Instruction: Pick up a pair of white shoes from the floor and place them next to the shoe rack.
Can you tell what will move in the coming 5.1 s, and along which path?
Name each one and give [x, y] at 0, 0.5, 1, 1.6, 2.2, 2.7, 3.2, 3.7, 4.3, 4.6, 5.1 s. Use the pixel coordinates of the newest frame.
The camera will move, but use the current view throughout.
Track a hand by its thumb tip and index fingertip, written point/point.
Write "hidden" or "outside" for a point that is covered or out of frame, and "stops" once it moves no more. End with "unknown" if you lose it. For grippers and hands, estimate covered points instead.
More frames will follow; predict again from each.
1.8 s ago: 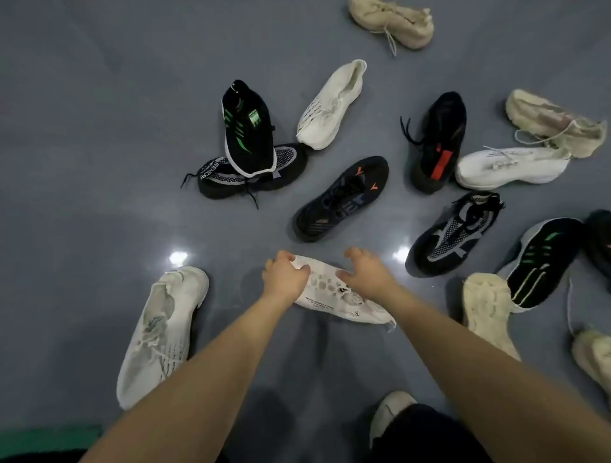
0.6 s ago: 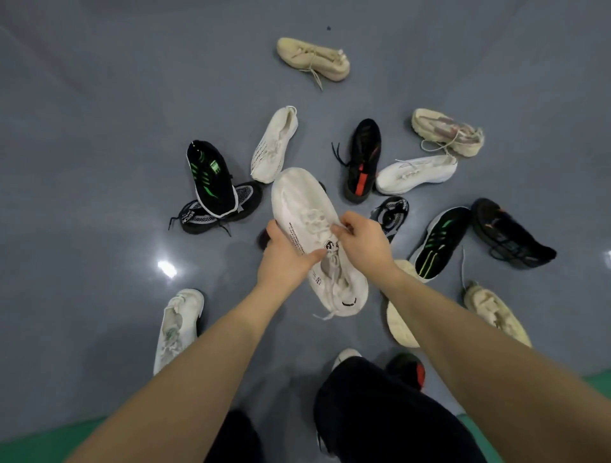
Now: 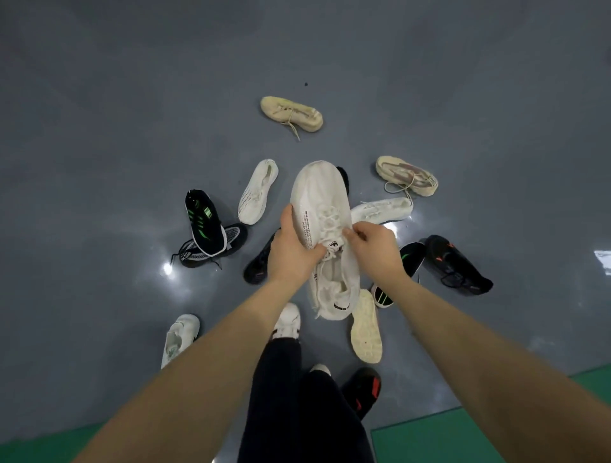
white sneaker with black lettering: [326, 240] [341, 189] [333, 206] [334, 200] [311, 130] outside outside outside outside outside outside
white sneaker with black lettering: [382, 211] [382, 211] [382, 211] [378, 210] [372, 135] outside outside outside outside outside outside
left hand: [326, 243]/[291, 203] [336, 191]/[322, 161] [326, 200]/[317, 187] [329, 194]/[320, 182] [301, 121]/[283, 104] outside outside outside outside outside outside
right hand: [348, 227]/[365, 244] [360, 185]/[370, 197] [374, 217]/[371, 207] [380, 226]/[371, 219] [365, 132]/[359, 124] outside outside outside outside outside outside

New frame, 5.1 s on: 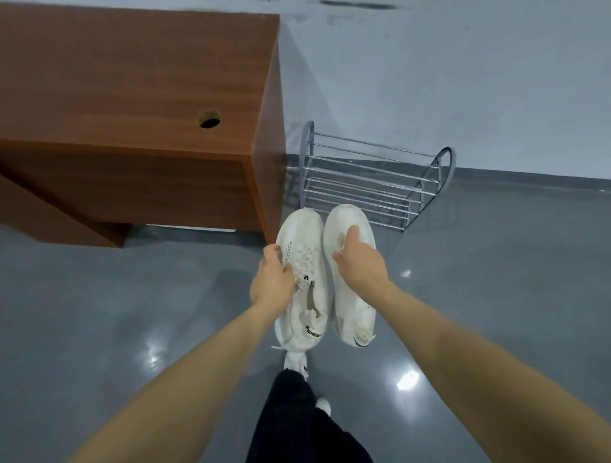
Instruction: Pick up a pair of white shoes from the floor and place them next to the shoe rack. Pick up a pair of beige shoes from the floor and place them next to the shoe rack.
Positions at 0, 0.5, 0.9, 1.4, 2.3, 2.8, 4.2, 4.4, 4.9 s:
white sneaker with black lettering: [303, 279] [319, 241] [320, 243] [306, 258] [303, 255] [300, 249] [300, 249] [300, 249] hidden
white sneaker with black lettering: [350, 276] [359, 226] [351, 237] [328, 255] [322, 256] [321, 255] [321, 255] [321, 255] hidden
left hand: [284, 263]/[276, 247] [309, 220]/[303, 211] [312, 227]/[306, 222] [300, 247]/[297, 242] [303, 249]/[297, 243] [324, 226]/[322, 223] outside outside outside
right hand: [339, 249]/[349, 239] [349, 208]/[349, 202] [344, 219]/[346, 220] [325, 241]/[326, 242] [321, 242]/[323, 241] [345, 229]/[343, 225] outside outside outside

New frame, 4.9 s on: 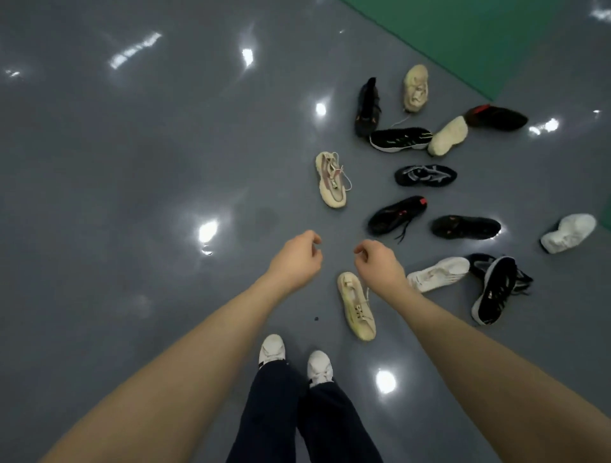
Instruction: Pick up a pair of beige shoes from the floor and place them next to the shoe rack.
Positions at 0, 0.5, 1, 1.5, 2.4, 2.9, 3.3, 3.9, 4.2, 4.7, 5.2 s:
beige lace-up sneaker: [356, 305] [356, 305] [355, 316] [393, 302] [546, 199] [499, 51] outside outside outside [403, 58] [391, 91]
left hand: [318, 246]/[318, 239] [352, 270]/[351, 265] [354, 283]/[356, 272] [399, 266]/[394, 250] [604, 157]/[578, 122] outside outside outside outside [417, 15]/[414, 11] [401, 59]/[399, 56]
right hand: [362, 252]/[357, 251] [376, 277]/[376, 276] [364, 292]/[362, 292] [412, 274]/[408, 276] outside outside outside outside outside [441, 46]/[441, 54] [429, 87]/[426, 88]

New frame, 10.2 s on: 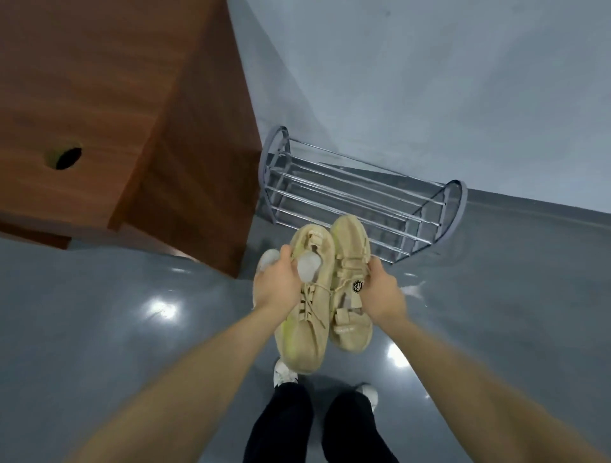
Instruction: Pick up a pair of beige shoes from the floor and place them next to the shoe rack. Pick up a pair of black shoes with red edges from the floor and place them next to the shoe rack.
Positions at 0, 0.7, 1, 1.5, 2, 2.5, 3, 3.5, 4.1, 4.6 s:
beige lace-up sneaker: [306, 298] [324, 297] [325, 290] [323, 289] [323, 291] [326, 291] [326, 291] [326, 291] [326, 291] hidden
beige lace-up sneaker: [351, 284] [351, 296] [349, 291] [347, 292] [347, 294] [348, 295] [348, 295] [348, 295] [348, 295] hidden
left hand: [288, 259]/[288, 253] [318, 276]/[317, 276] [318, 275]/[317, 275] [315, 276]/[316, 273] [324, 280]/[316, 274] [326, 273]/[322, 271] [254, 267]/[256, 266] [110, 428]/[119, 414] outside unknown
right hand: [365, 275]/[363, 270] [364, 295]/[358, 290] [361, 290]/[356, 287] [360, 293]/[355, 291] [357, 293]/[357, 292] [365, 285]/[365, 281] [318, 265]/[313, 266] [208, 354]/[202, 363] outside unknown

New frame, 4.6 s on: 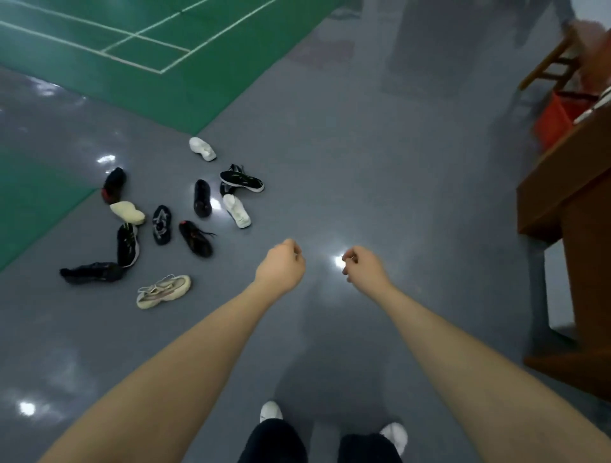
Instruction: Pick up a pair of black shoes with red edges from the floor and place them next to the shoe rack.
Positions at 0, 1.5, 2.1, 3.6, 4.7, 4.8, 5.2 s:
black sneaker with red heel stripe: [196, 239] [196, 239] [196, 239] [158, 208] [60, 115] [58, 111] [40, 97]
left hand: [292, 252]/[293, 252] [104, 152]/[110, 157] [133, 166]/[136, 170] [149, 202]/[137, 205] [39, 105]/[35, 105] [37, 100]/[33, 100] [19, 84]/[17, 85]
right hand: [347, 260]/[339, 263] [152, 146]/[147, 149] [162, 164]/[158, 163] [159, 195]/[158, 196] [64, 101]/[63, 99] [63, 96]/[63, 97] [43, 81]/[47, 87]

